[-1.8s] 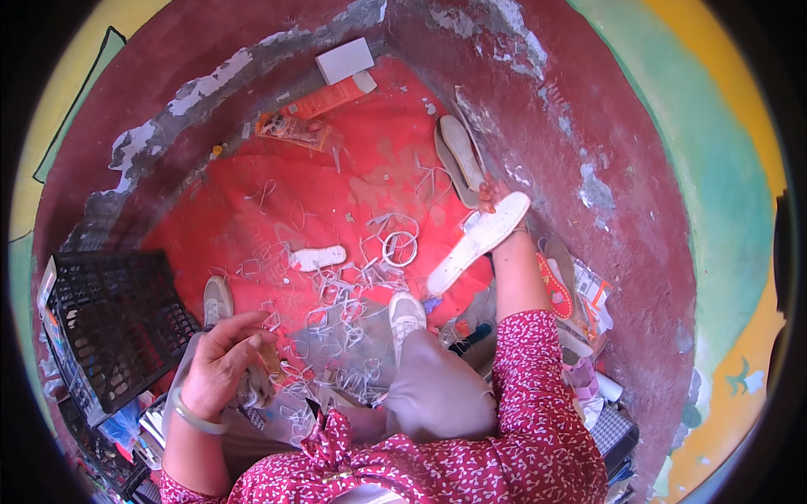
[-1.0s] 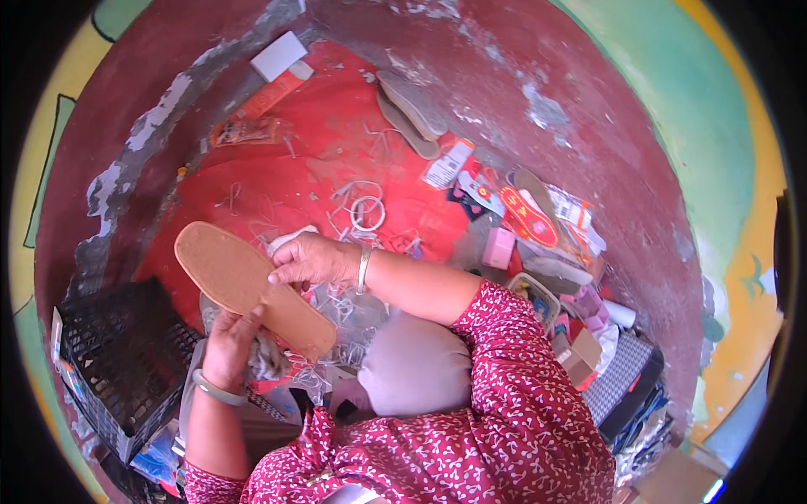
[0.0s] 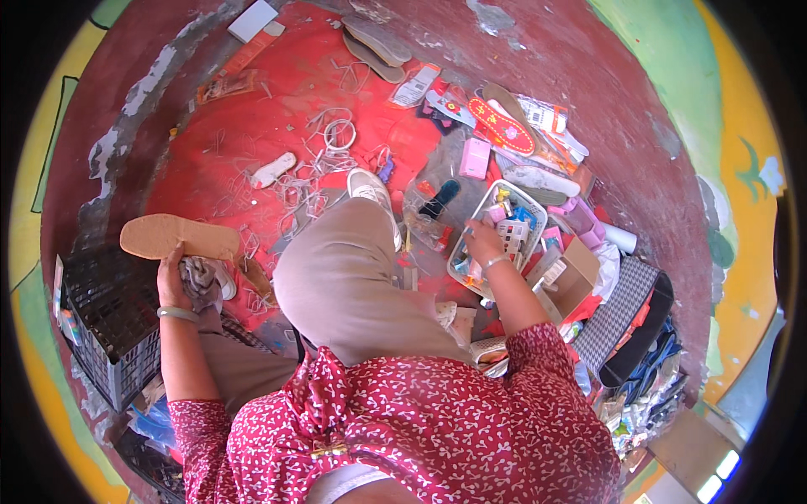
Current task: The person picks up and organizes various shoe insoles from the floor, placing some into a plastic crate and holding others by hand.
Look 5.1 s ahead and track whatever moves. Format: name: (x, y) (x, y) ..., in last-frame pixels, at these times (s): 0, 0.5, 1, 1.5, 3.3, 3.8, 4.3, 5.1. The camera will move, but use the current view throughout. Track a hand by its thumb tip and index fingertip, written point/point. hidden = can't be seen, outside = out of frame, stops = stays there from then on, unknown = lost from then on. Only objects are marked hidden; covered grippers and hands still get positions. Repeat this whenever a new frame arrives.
tan insole with white back: (180, 238) (177, 238) (185, 231) (185, 227) (155, 313) (148, 245) (187, 114) (174, 53)
crumpled grey cloth: (202, 277) (195, 280) (199, 271) (198, 272) (147, 361) (163, 289) (193, 171) (173, 118)
small teal insole: (440, 199) (438, 202) (436, 204) (454, 179) hidden (517, 221) stops
wooden folding stool: hidden hidden hidden hidden (306, 305) (337, 287) stops
left hand: (180, 241)/(185, 238) (178, 246)/(179, 240) (182, 235)/(185, 231) (182, 235)/(186, 228) (121, 336)/(119, 312) (135, 264)/(142, 258) (178, 125)/(184, 117) (166, 62)/(182, 55)
right hand: (466, 236)/(468, 225) (431, 198)/(431, 187) (458, 189)/(456, 181) (473, 188)/(477, 186) (327, 341)/(338, 318) (452, 95)/(446, 95) (493, 186)/(489, 183) (518, 202)/(514, 202)

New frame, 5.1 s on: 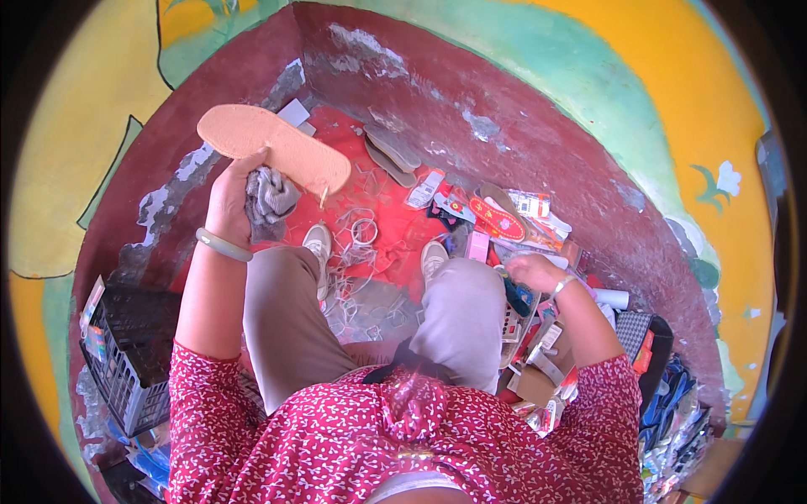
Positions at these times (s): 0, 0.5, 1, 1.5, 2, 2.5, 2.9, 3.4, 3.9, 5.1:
tan insole with white back: (274, 147) (294, 155) (280, 148) (320, 164) (377, 208) (382, 247) (379, 246) (379, 246) (388, 235) (368, 228)
crumpled grey cloth: (270, 197) (288, 193) (274, 176) (312, 197) (357, 237) (360, 255) (363, 267) (366, 270) (374, 261) (355, 253)
red embroidered insole with pale floral back: (497, 218) (497, 218) (497, 218) (497, 218) (488, 217) (477, 231) (512, 225) (466, 227) (466, 219) (434, 221)
left hand: (269, 153)/(278, 151) (280, 154)/(286, 157) (268, 143)/(270, 146) (310, 167)/(316, 166) (377, 216)/(379, 215) (382, 252)/(382, 253) (379, 248)/(381, 249) (379, 251)/(380, 251) (388, 238)/(391, 238) (362, 232)/(362, 231)
right hand: (510, 274)/(508, 274) (440, 217)/(437, 208) (420, 209)/(421, 207) (463, 188)/(466, 184) (503, 233)/(512, 220) (496, 247)/(496, 244) (521, 241)/(524, 236) (483, 232)/(479, 226) (482, 213)/(481, 213) (431, 203)/(432, 204)

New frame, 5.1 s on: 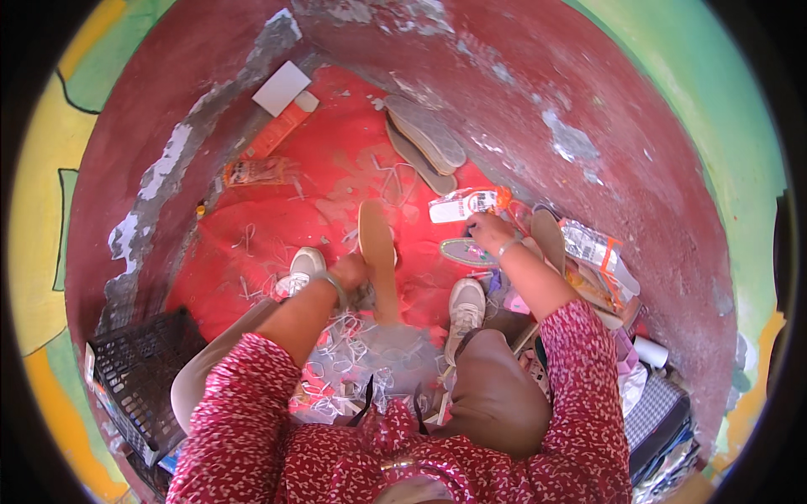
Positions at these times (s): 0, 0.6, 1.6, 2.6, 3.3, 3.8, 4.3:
tan insole with white back: (380, 260) (240, 210) (258, 201) (251, 217) (313, 258) (346, 243) (330, 217)
crumpled grey cloth: (359, 296) (233, 283) (238, 262) (248, 295) (310, 339) (320, 319) (336, 327)
red embroidered insole with pale floral back: (472, 252) (462, 211) (469, 190) (460, 225) (543, 286) (565, 295) (457, 324)
brown woven insole: (549, 239) (549, 239) (549, 239) (549, 239) (549, 239) (515, 215) (377, 254)
left hand: (370, 268)/(371, 261) (233, 225)/(243, 213) (243, 204)/(256, 189) (246, 234)/(255, 217) (325, 288)/(338, 275) (341, 269)/(353, 264) (357, 280)/(370, 273)
right hand: (470, 225)/(471, 222) (448, 186)/(454, 179) (450, 164)/(457, 154) (438, 203)/(436, 195) (550, 268)/(550, 267) (532, 235)/(520, 228) (407, 277)/(409, 280)

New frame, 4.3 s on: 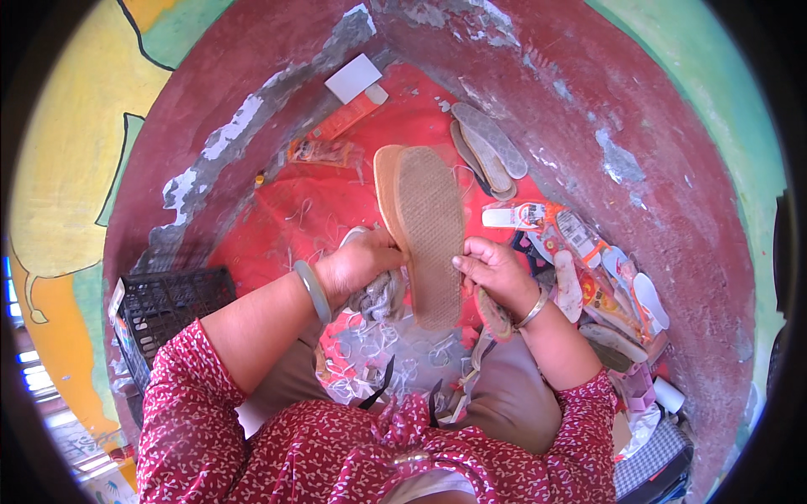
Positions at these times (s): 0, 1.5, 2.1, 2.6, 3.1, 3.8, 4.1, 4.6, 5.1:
tan insole with white back: (391, 202) (500, 149) (500, 149) hidden hidden hidden hidden hidden hidden
crumpled grey cloth: (381, 295) (363, 296) (393, 296) (401, 308) (394, 310) (394, 308) (387, 308) stops
red embroidered insole with pale floral back: (493, 311) (620, 336) (631, 347) (567, 343) (556, 331) (545, 324) (543, 328) (555, 334) (581, 277)
brown woven insole: (431, 237) (491, 143) stops
small white insole: (651, 300) (646, 301) (604, 291) (561, 282) (557, 283) (512, 291) (514, 291) (514, 288) (565, 231)
small pale pink patterned insole: (567, 285) (567, 285) (567, 285) hidden hidden (501, 277) (496, 275) (499, 273) (514, 290)
left hand: (409, 255)/(421, 252) (383, 253)/(398, 249) (417, 250)/(427, 247) (433, 260)/(447, 256) (422, 262)/(440, 258) (421, 261)/(440, 256) (412, 262)/(430, 257) stops
right hand: (454, 262)/(455, 266) (633, 305)/(644, 296) (651, 322)/(656, 316) (582, 309)/(583, 306) (563, 306)/(570, 304) (538, 299)/(537, 300) (538, 304)/(537, 303) (517, 312)/(531, 302) (576, 252)/(589, 237)

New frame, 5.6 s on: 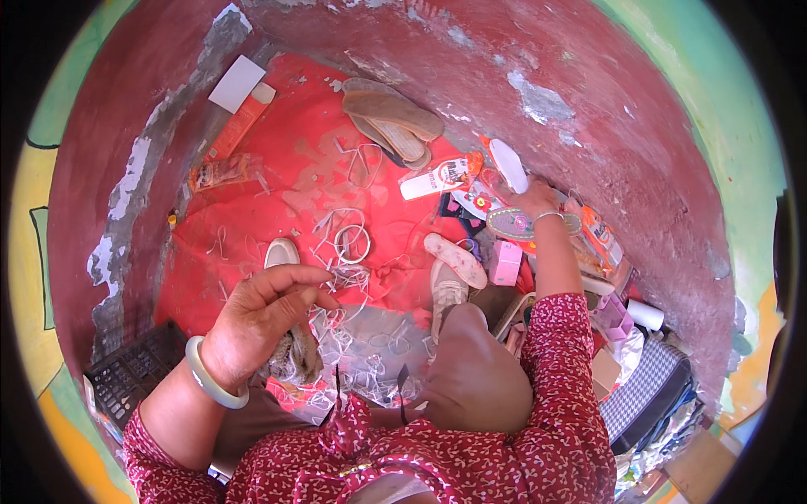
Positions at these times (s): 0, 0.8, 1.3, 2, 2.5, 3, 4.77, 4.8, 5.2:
crumpled grey cloth: (294, 357) (274, 329) (278, 303) (294, 334) (296, 316) (302, 311) (323, 324) stops
small teal insole: (538, 329) (538, 329) (538, 329) (538, 329) (538, 329) (531, 322) (459, 274) (462, 276) (467, 272)
red embroidered insole with pale floral back: (532, 224) (463, 197) (474, 176) (570, 366) (516, 428) (546, 388) (551, 326) (558, 329) (559, 331)
white insole pack with orange top: (439, 178) (439, 178) (437, 179) (584, 303) (507, 363) (521, 374) stops
small white insole: (508, 165) (411, 196) (423, 181) (589, 307) (517, 366) hidden hidden hidden (520, 368)
left hand: (308, 293)/(327, 278) (289, 271)/(312, 257) (293, 245)/(313, 234) (300, 277)/(318, 260) (316, 253)/(333, 239) (326, 250)/(344, 237) (336, 263)/(355, 251) (336, 263)/(356, 250) (347, 264)/(363, 253)
right hand: (503, 187)/(533, 175) (447, 202)/(436, 181) (455, 189)/(445, 170) (571, 331)/(580, 329) (501, 383)/(510, 381) (530, 346)/(546, 337) (473, 281)/(484, 266) (478, 278)/(488, 270) (548, 275)/(546, 285)

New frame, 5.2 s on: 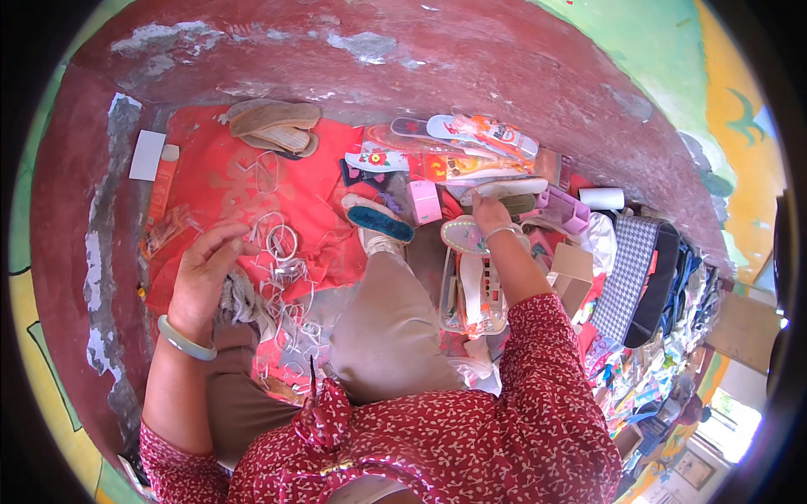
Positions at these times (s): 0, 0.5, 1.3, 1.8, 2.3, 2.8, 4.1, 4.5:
crumpled grey cloth: (238, 297) (239, 296) (261, 306) (250, 293) (236, 296) (231, 303) (227, 313) (225, 314)
large white insole: (507, 189) (505, 190) (424, 179) (256, 219) (229, 221) (219, 234) (200, 240) (194, 244)
light blue insole with red flowers: (459, 129) (459, 129) (459, 129) (459, 129) (443, 141) (451, 153) (435, 158) (435, 158)
pink insole pack with orange top: (497, 134) (497, 134) (497, 134) (497, 134) (466, 142) (472, 164) (458, 153) (388, 214)
left hand: (236, 243)/(248, 231) (231, 245)/(243, 232) (268, 255)/(278, 240) (248, 227)/(256, 231) (232, 238)/(240, 238) (223, 248)/(230, 245) (217, 257)/(225, 254) (217, 257)/(226, 254)
right hand: (471, 195)/(477, 206) (526, 202)/(527, 192) (449, 213)/(439, 202) (442, 174)/(445, 156) (484, 177)/(492, 143) (493, 186)/(495, 179) (479, 176)/(483, 160) (408, 215)/(409, 200)

